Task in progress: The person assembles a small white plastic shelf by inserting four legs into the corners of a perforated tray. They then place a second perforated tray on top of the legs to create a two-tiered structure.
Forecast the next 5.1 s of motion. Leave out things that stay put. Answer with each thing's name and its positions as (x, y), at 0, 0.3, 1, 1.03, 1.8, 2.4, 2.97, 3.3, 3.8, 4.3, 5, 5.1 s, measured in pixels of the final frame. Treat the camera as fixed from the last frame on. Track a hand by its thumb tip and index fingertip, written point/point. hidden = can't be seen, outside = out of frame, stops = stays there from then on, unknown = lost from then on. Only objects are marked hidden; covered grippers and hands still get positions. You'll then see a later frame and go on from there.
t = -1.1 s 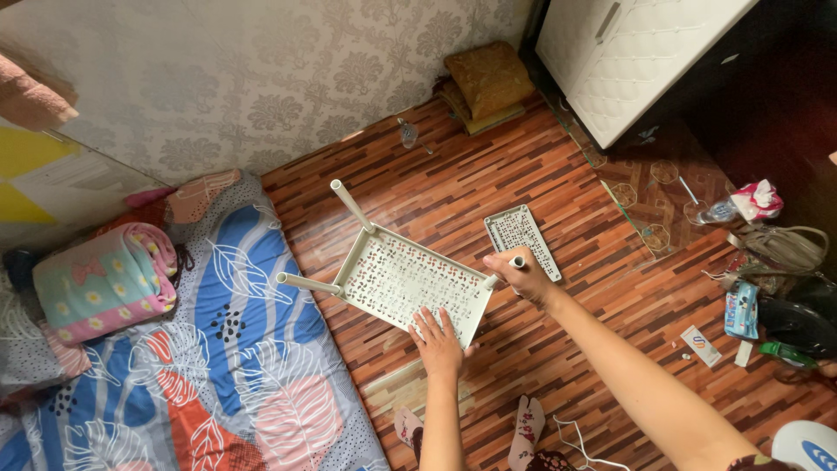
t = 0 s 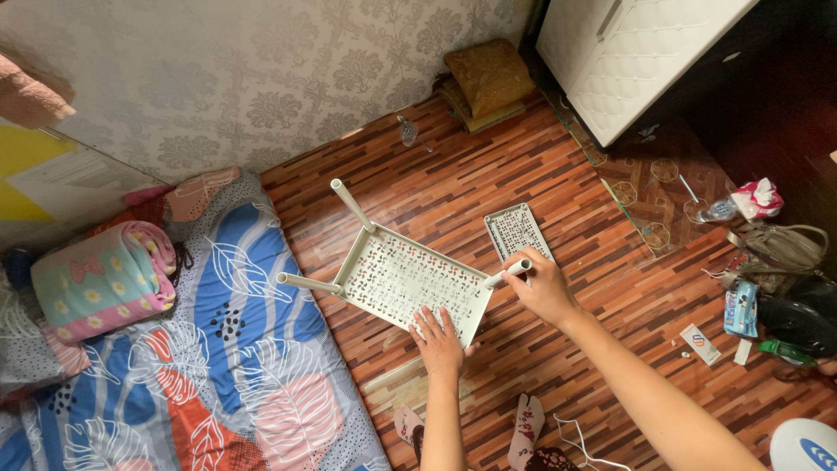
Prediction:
white perforated plastic shelf with legs: (413, 285) (414, 286) (412, 287) (412, 288) (414, 288) (412, 287) (405, 277) (401, 268) (409, 264) (403, 261) stops
white plastic tube leg: (507, 273) (511, 277) (511, 274) (512, 274) (514, 279) (588, 241) (564, 245) (532, 251) (515, 259) stops
left hand: (479, 346)/(438, 307) (479, 347)/(438, 308) (478, 346)/(436, 308) (478, 346)/(436, 308) (477, 345)/(437, 308) (476, 347)/(436, 309) (462, 326)/(433, 297) (453, 321)/(446, 299) (455, 311)/(452, 299) (448, 313)/(444, 305) (465, 322)/(462, 311) (466, 323)/(465, 313)
right hand: (504, 276)/(508, 272) (507, 281)/(508, 274) (505, 254)/(504, 267) (506, 254)/(505, 268) (493, 259)/(513, 287) (548, 254)/(549, 251) (556, 272)/(548, 263) (532, 263)/(522, 257) (524, 274)/(509, 259) (525, 268)/(512, 252) (469, 220)/(457, 224) (453, 235)/(442, 235)

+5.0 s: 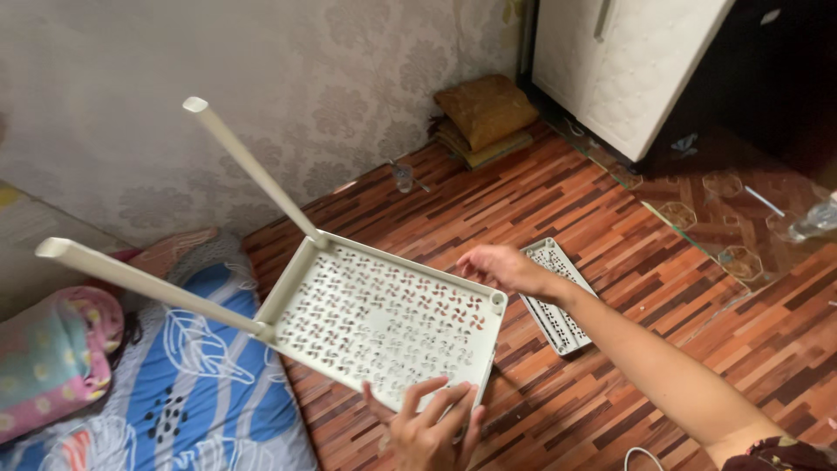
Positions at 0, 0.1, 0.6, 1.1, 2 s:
white perforated plastic shelf with legs: (386, 323) (382, 324) (403, 340) (423, 356) (413, 362)
left hand: (479, 407)/(473, 390) (481, 408)/(476, 391) outside/(443, 459) outside/(366, 451) (415, 429)/(402, 395)
right hand: (475, 259)/(461, 268) (453, 278)/(440, 282) (488, 363)/(480, 349) (488, 422)/(494, 388) (490, 234)/(502, 273)

